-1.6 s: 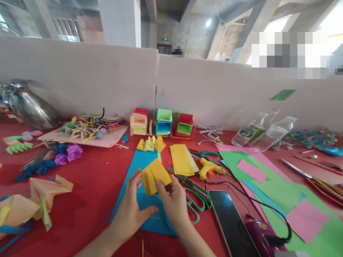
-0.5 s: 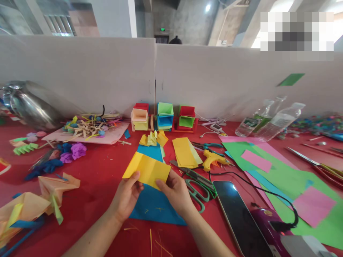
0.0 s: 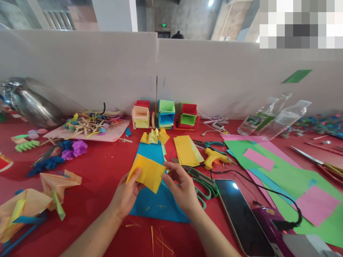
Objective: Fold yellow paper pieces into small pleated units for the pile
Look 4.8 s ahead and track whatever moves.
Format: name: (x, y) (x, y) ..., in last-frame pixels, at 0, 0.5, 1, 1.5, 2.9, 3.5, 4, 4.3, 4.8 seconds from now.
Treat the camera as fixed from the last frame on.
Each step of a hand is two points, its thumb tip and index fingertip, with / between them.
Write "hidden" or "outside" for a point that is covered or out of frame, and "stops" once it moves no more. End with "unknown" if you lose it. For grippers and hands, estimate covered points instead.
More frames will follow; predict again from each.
folded yellow paper: (146, 172) (152, 182) (153, 187) (153, 192) (161, 181) (157, 177) (159, 182) (156, 178) (155, 177)
left hand: (143, 171)/(144, 163) (149, 175)/(151, 175) (155, 182)/(157, 181) (152, 177)/(156, 176) (158, 194)/(153, 198) (154, 180)/(155, 189) (156, 181)/(158, 183) (154, 177)/(154, 181) (148, 173)/(151, 178)
right hand: (164, 174)/(163, 165) (168, 185)/(157, 170) (160, 182)/(159, 183) (156, 193)/(148, 189) (160, 187)/(163, 186) (157, 190)/(160, 169) unknown

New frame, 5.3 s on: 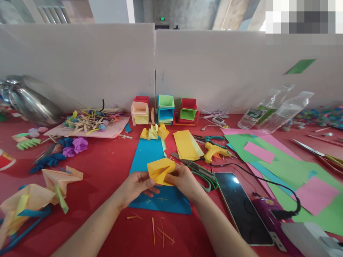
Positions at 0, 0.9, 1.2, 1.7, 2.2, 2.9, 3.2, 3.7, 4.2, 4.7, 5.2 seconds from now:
folded yellow paper: (160, 171) (159, 176) (158, 177) (151, 166) (151, 170) (149, 174) (148, 171) (150, 181) (147, 186) stops
left hand: (156, 178)/(160, 178) (153, 173)/(157, 171) (156, 176)/(158, 177) (148, 169)/(148, 168) (154, 176)/(155, 168) (147, 169)/(147, 162) (147, 168)/(146, 161) (150, 176)/(152, 171) (148, 174)/(150, 171) (150, 175)/(149, 169) (149, 174)/(150, 173)
right hand: (161, 176)/(158, 173) (160, 171)/(165, 167) (160, 171)/(165, 166) (156, 182)/(160, 160) (163, 171)/(167, 157) (160, 175)/(161, 160) (159, 173)/(158, 171) (161, 170)/(159, 164) (156, 183)/(153, 169) (155, 184)/(155, 167) (153, 193)/(153, 170)

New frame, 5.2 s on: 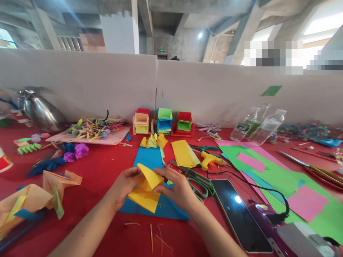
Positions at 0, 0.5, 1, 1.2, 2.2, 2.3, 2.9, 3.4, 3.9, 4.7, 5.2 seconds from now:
folded yellow paper: (147, 188) (154, 182) (154, 181) (155, 181) (152, 178) (152, 178) (154, 181) (153, 179) (152, 179) (151, 180) (151, 185)
left hand: (150, 175)/(150, 175) (152, 177)/(153, 174) (152, 176)/(147, 176) (152, 176)/(146, 177) (149, 172)/(143, 173) (150, 172)/(143, 174) (153, 177)/(155, 175) (149, 176)/(144, 164) (148, 176)/(149, 166) (146, 176)/(153, 168) (146, 174)/(149, 176)
right hand: (153, 192)/(153, 171) (159, 172)/(158, 174) (163, 170)/(163, 171) (164, 169)/(162, 168) (162, 172)/(160, 172) (162, 171)/(160, 172) (164, 169)/(166, 180) (164, 168)/(163, 179) (163, 168)/(166, 179) (159, 172)/(164, 182) (161, 171)/(163, 179)

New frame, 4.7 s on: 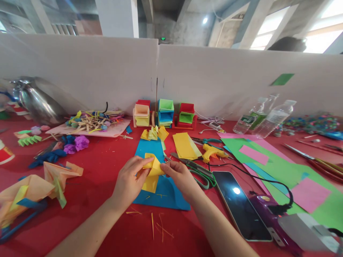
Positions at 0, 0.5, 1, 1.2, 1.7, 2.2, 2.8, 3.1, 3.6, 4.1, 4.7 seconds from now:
folded yellow paper: (152, 172) (152, 177) (152, 175) (152, 175) (150, 166) (153, 157) (152, 156) (153, 158) (152, 158) (154, 160) (151, 162)
left hand: (147, 167)/(154, 160) (147, 166)/(150, 167) (147, 164)/(149, 163) (147, 163)/(151, 161) (144, 164)/(149, 162) (147, 162)/(148, 156) (148, 162)/(147, 158) (151, 164)/(150, 161) (153, 166)/(151, 163) (151, 163)/(153, 163) (149, 162)/(150, 162)
right hand: (160, 164)/(166, 174) (162, 163)/(164, 170) (163, 164)/(160, 162) (163, 163)/(161, 160) (161, 163)/(160, 166) (163, 163)/(162, 163) (162, 165)/(161, 161) (164, 162)/(163, 162) (165, 160)/(165, 156) (164, 162)/(166, 162) (160, 169)/(156, 159)

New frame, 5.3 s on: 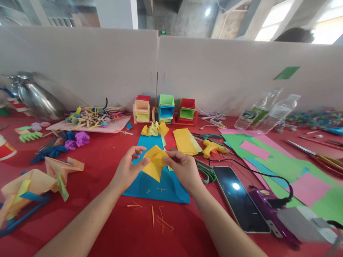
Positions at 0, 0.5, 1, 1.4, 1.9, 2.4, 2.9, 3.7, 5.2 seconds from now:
folded yellow paper: (154, 162) (152, 166) (151, 176) (154, 179) (158, 178) (160, 174) stops
left hand: (149, 157)/(146, 151) (149, 158)/(151, 156) (150, 168)/(147, 169) (154, 170)/(153, 171) (154, 168)/(149, 174) (153, 164)/(153, 164) (153, 166)/(152, 165) (152, 166)/(150, 168) (154, 167)/(147, 171)
right hand: (163, 158)/(161, 156) (163, 158)/(161, 157) (158, 166)/(155, 162) (160, 162)/(159, 168) (163, 158)/(164, 166) (166, 156)/(167, 163) (163, 157)/(164, 163) (165, 154)/(166, 160) (164, 154)/(165, 160)

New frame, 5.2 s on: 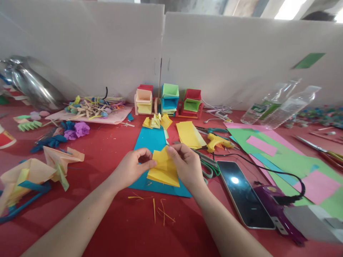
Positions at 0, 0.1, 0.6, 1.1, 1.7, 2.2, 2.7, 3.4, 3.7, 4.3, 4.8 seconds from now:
folded yellow paper: (163, 167) (163, 167) (160, 161) (162, 162) (156, 169) (156, 170) (161, 152) (168, 142) (154, 141) (168, 151) (170, 153)
left hand: (156, 160)/(150, 164) (156, 160)/(150, 163) (153, 156)/(147, 158) (153, 158)/(147, 160) (156, 159)/(155, 162) (156, 163)/(154, 164) (142, 147)/(158, 146) (177, 149)/(176, 144) (163, 148)/(166, 145) (175, 157)/(175, 153) (175, 158)/(174, 153)
right hand: (168, 147)/(169, 153) (168, 147)/(169, 154) (166, 151)/(166, 151) (169, 149)/(168, 151) (160, 158)/(159, 156) (165, 152)/(164, 164) (173, 147)/(172, 152) (177, 150)/(175, 152) (161, 156)/(166, 160) (172, 152)/(171, 152) (178, 149)/(173, 140)

